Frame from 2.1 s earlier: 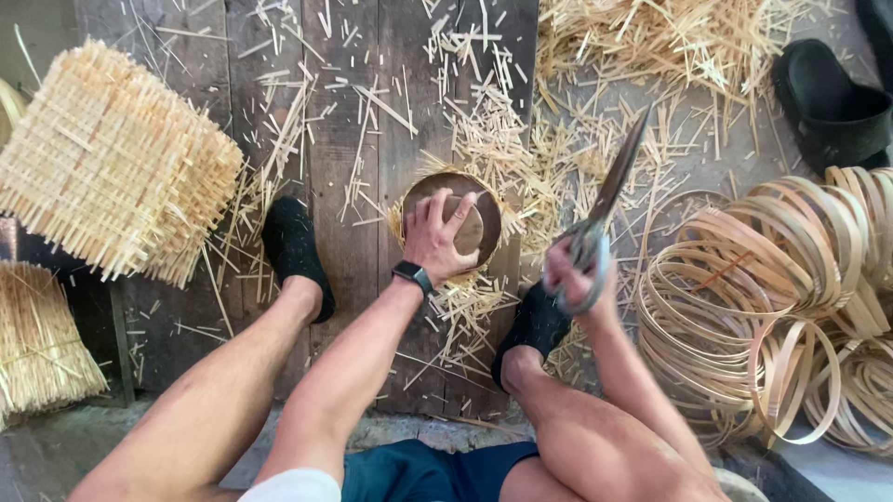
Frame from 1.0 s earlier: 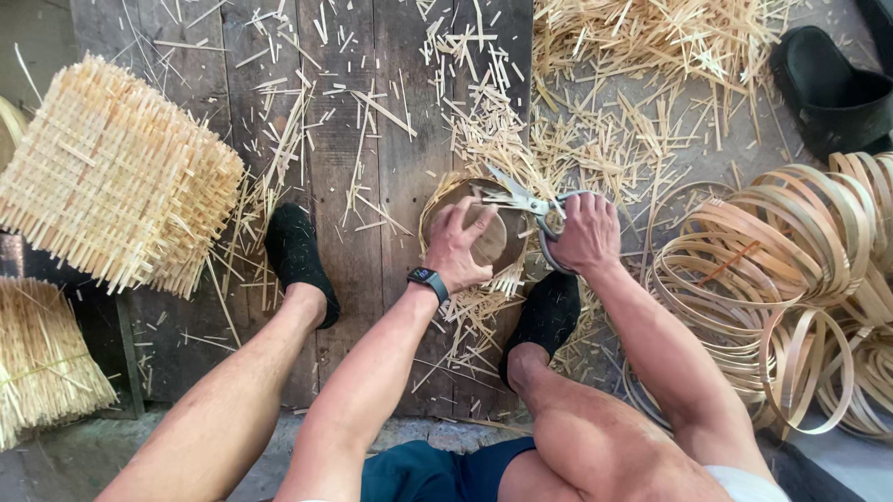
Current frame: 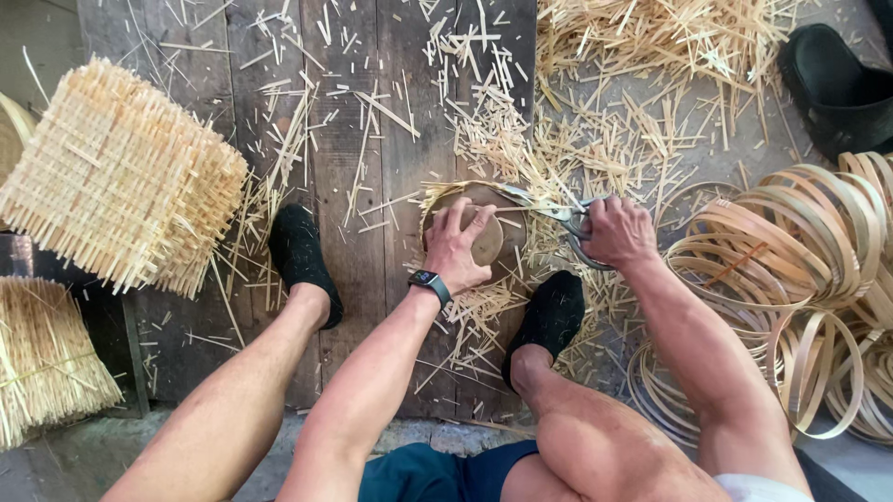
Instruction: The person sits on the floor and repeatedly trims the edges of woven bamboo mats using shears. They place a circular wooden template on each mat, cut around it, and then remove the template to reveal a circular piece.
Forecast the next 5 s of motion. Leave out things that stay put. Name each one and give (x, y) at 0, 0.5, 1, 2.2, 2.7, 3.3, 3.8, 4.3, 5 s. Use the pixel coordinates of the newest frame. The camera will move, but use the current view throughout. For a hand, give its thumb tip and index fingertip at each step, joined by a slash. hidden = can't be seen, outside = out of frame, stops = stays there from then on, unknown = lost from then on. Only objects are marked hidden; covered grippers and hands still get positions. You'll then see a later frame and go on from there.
large metal shears: (555, 211) (549, 213) (546, 213) (547, 213) (619, 173) (618, 166) stops
round wooden template: (474, 231) (471, 237) (477, 236) (475, 238) (477, 238) (479, 246) (481, 253) (474, 215) (535, 227)
round woven bamboo piece with rim: (473, 231) (469, 237) (477, 236) (475, 238) (477, 238) (479, 246) (481, 254) (473, 220) (448, 224)
left hand: (484, 273)/(493, 209) (503, 254)/(475, 200) (483, 284)/(508, 221) (484, 282)/(507, 222) (483, 182)/(472, 172) (477, 176)/(469, 169) (436, 236)/(426, 233) (449, 241)/(453, 241) (407, 193)/(422, 197)
right hand: (584, 220)/(596, 213) (566, 229)/(595, 208) (558, 228)/(589, 207) (555, 230)/(582, 203) (596, 212)/(643, 187) (523, 239)/(537, 233) (526, 259)/(529, 258) (507, 248)/(506, 250) (561, 232)/(536, 218)

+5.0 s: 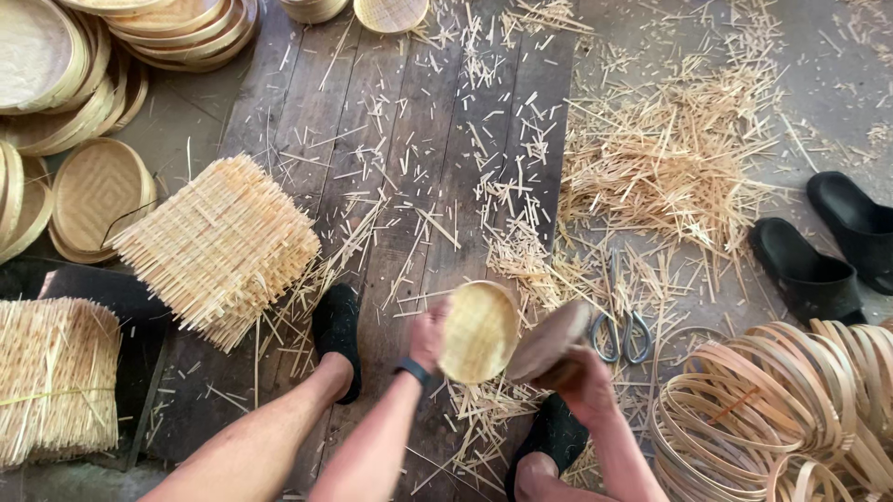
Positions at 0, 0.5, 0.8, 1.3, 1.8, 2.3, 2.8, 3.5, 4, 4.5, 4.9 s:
round wooden template: (548, 343) (588, 350) (538, 337) (485, 314) (488, 314) (488, 314) hidden hidden hidden hidden hidden
round woven bamboo piece with rim: (477, 332) (469, 189) (498, 18) stops
woven bamboo mat: (212, 241) (212, 241) (212, 241) (212, 241) (214, 230) (202, 216) (483, 323) (499, 310) (502, 317) stops
thin bamboo hoop: hidden hidden hidden hidden hidden hidden hidden hidden outside (887, 461) (628, 358)
left hand: (445, 305)/(454, 313) (418, 238)/(408, 229) (506, 319)/(505, 328) (286, 248)/(251, 211) (244, 270)/(226, 252) (199, 239)/(196, 242) (467, 376)/(477, 353) (441, 320)/(441, 308) (395, 262)/(394, 268) (505, 297)/(509, 281) (566, 307)/(593, 309)
right hand: (569, 349)/(549, 339) (612, 365)/(591, 347) (578, 343)/(550, 333) (521, 356)/(514, 358) (519, 362)/(514, 362) (528, 359)/(520, 359) (555, 332)/(548, 324) (587, 340)/(601, 328) outside outside (608, 401)/(614, 361)

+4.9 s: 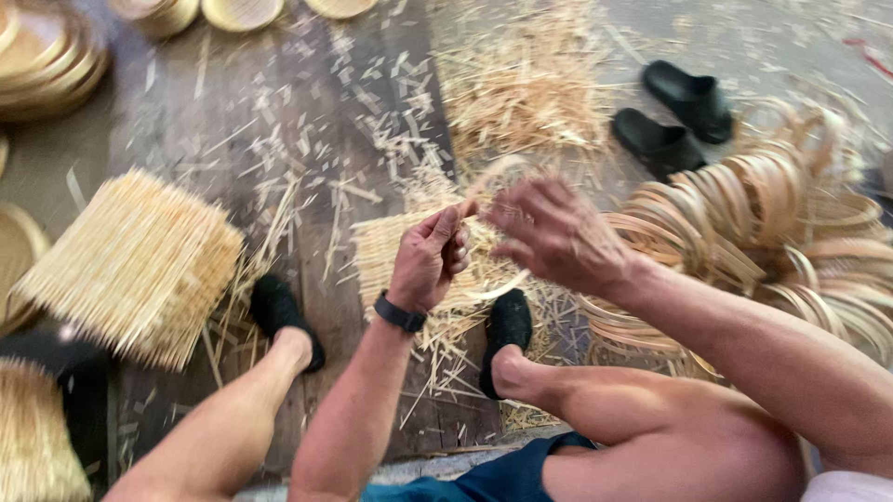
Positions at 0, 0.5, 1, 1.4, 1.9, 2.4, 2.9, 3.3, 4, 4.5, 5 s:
thin bamboo hoop: (505, 227) (466, 299) (406, 206) (428, 271) (418, 254) (421, 255) (430, 268) stops
left hand: (452, 210)/(474, 206) (394, 201)/(411, 257) (318, 202)/(342, 203) (386, 216)/(387, 238) (354, 220)/(365, 242) (361, 235)/(366, 237) (386, 273)/(381, 266) (390, 277)/(384, 270) (394, 278)/(386, 272) (393, 276)/(386, 272) (390, 251)/(391, 248)
right hand: (496, 260)/(487, 223) (435, 247)/(421, 245) (486, 177)/(467, 197) (462, 204)/(482, 231) (471, 200)/(471, 227) (468, 236)/(467, 233) (472, 256)/(477, 249) (472, 254)/(477, 249) (474, 256)/(477, 252) (471, 257)/(475, 252) (450, 262)/(462, 232)

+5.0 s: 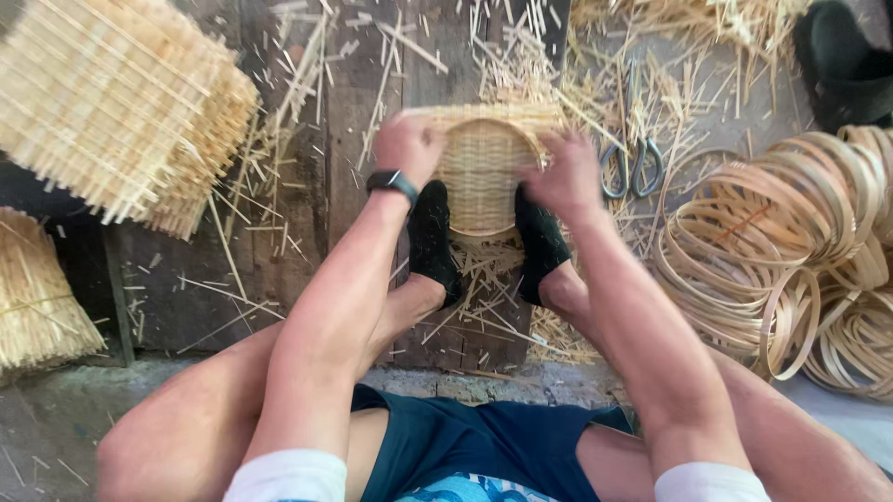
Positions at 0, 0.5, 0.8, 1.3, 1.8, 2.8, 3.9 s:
large metal shears: (632, 139) (632, 139) (632, 139) (632, 139) (632, 139) (621, 171) (570, 174)
round wooden template: hidden hidden hidden hidden hidden (482, 178) (504, 183)
woven bamboo mat: (481, 174) (493, 158) (497, 163) (482, 171) (485, 175) (488, 173) (513, 178)
left hand: (438, 136)/(440, 130) (485, 123)/(484, 117) (485, 121)/(489, 114) (480, 125)/(481, 127) (493, 123)/(487, 121) (505, 200)/(494, 134) (510, 217)/(531, 155)
right hand: (515, 175)/(541, 136) (458, 228)/(452, 169) (461, 220)/(456, 172) (495, 138)/(490, 114) (528, 106)/(518, 106) (607, 206)/(613, 194) (594, 187)/(600, 182)

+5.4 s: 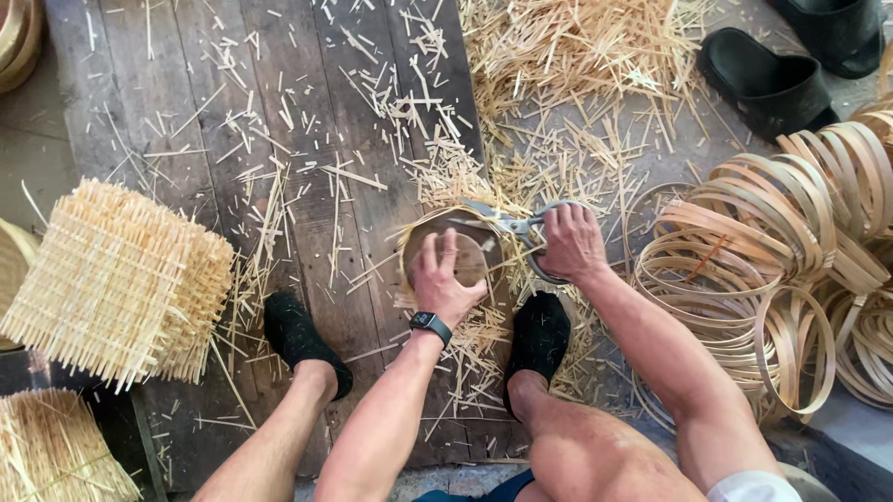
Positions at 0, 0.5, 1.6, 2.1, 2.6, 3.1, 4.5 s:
large metal shears: (522, 227) (517, 220) (525, 215) (521, 214) (510, 210) (489, 202) (591, 115)
round wooden template: (453, 255) (459, 257) (449, 246) (453, 248) (452, 246) (443, 236) (438, 225)
woven bamboo mat: (452, 255) (458, 257) (449, 246) (453, 248) (452, 246) (443, 236) (438, 225)
left hand: (483, 284)/(452, 228) (475, 292)/(471, 227) (479, 263)/(429, 215) (473, 273)/(457, 218) (478, 276)/(460, 213) (465, 261)/(462, 211) (416, 175)/(395, 159)
right hand: (544, 245)/(553, 222) (536, 236)/(555, 214) (543, 223)/(565, 206) (540, 223)/(558, 205) (534, 228)/(553, 207) (529, 210)/(530, 185) (584, 121)/(593, 139)

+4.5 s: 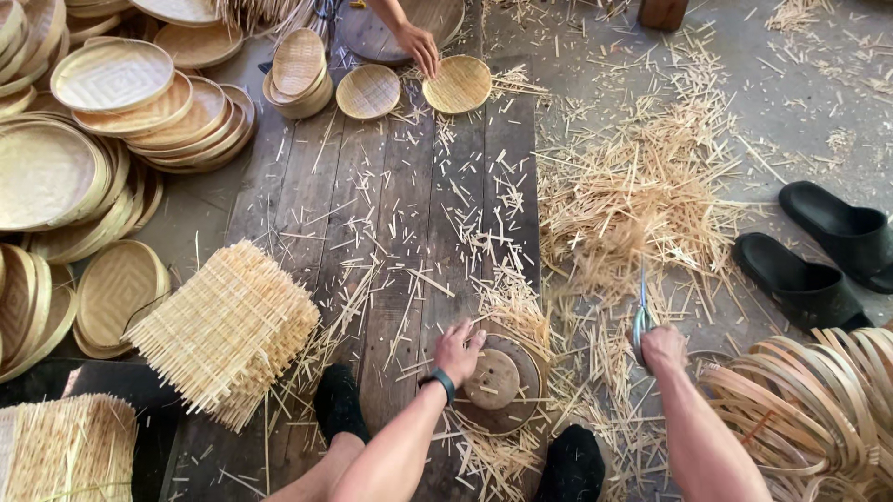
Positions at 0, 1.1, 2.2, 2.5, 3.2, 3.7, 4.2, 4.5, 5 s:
large metal shears: (643, 318) (613, 349) stops
round wooden template: (494, 382) (500, 385) (498, 370) (487, 377) (518, 365) (561, 391) (590, 402) (536, 404) (493, 378)
woven bamboo mat: (494, 382) (501, 384) (498, 370) (488, 376) (516, 368) (468, 386) (439, 208) (436, 115) (436, 115)
left hand: (486, 332)/(471, 316) (459, 342)/(441, 334) (478, 402)/(481, 401) (454, 392)/(448, 393) (503, 363)/(504, 348) (425, 368)/(436, 378) (450, 322)/(454, 322) (498, 380)/(501, 391) (290, 337)/(264, 314)
right hand: (637, 328)/(645, 345) (541, 394)/(543, 396) (528, 397)/(524, 403) (564, 377)/(568, 406) (521, 388)/(540, 366) (589, 401)/(569, 384) (617, 416)/(596, 394) (582, 396)/(553, 390) (521, 406)/(516, 417)

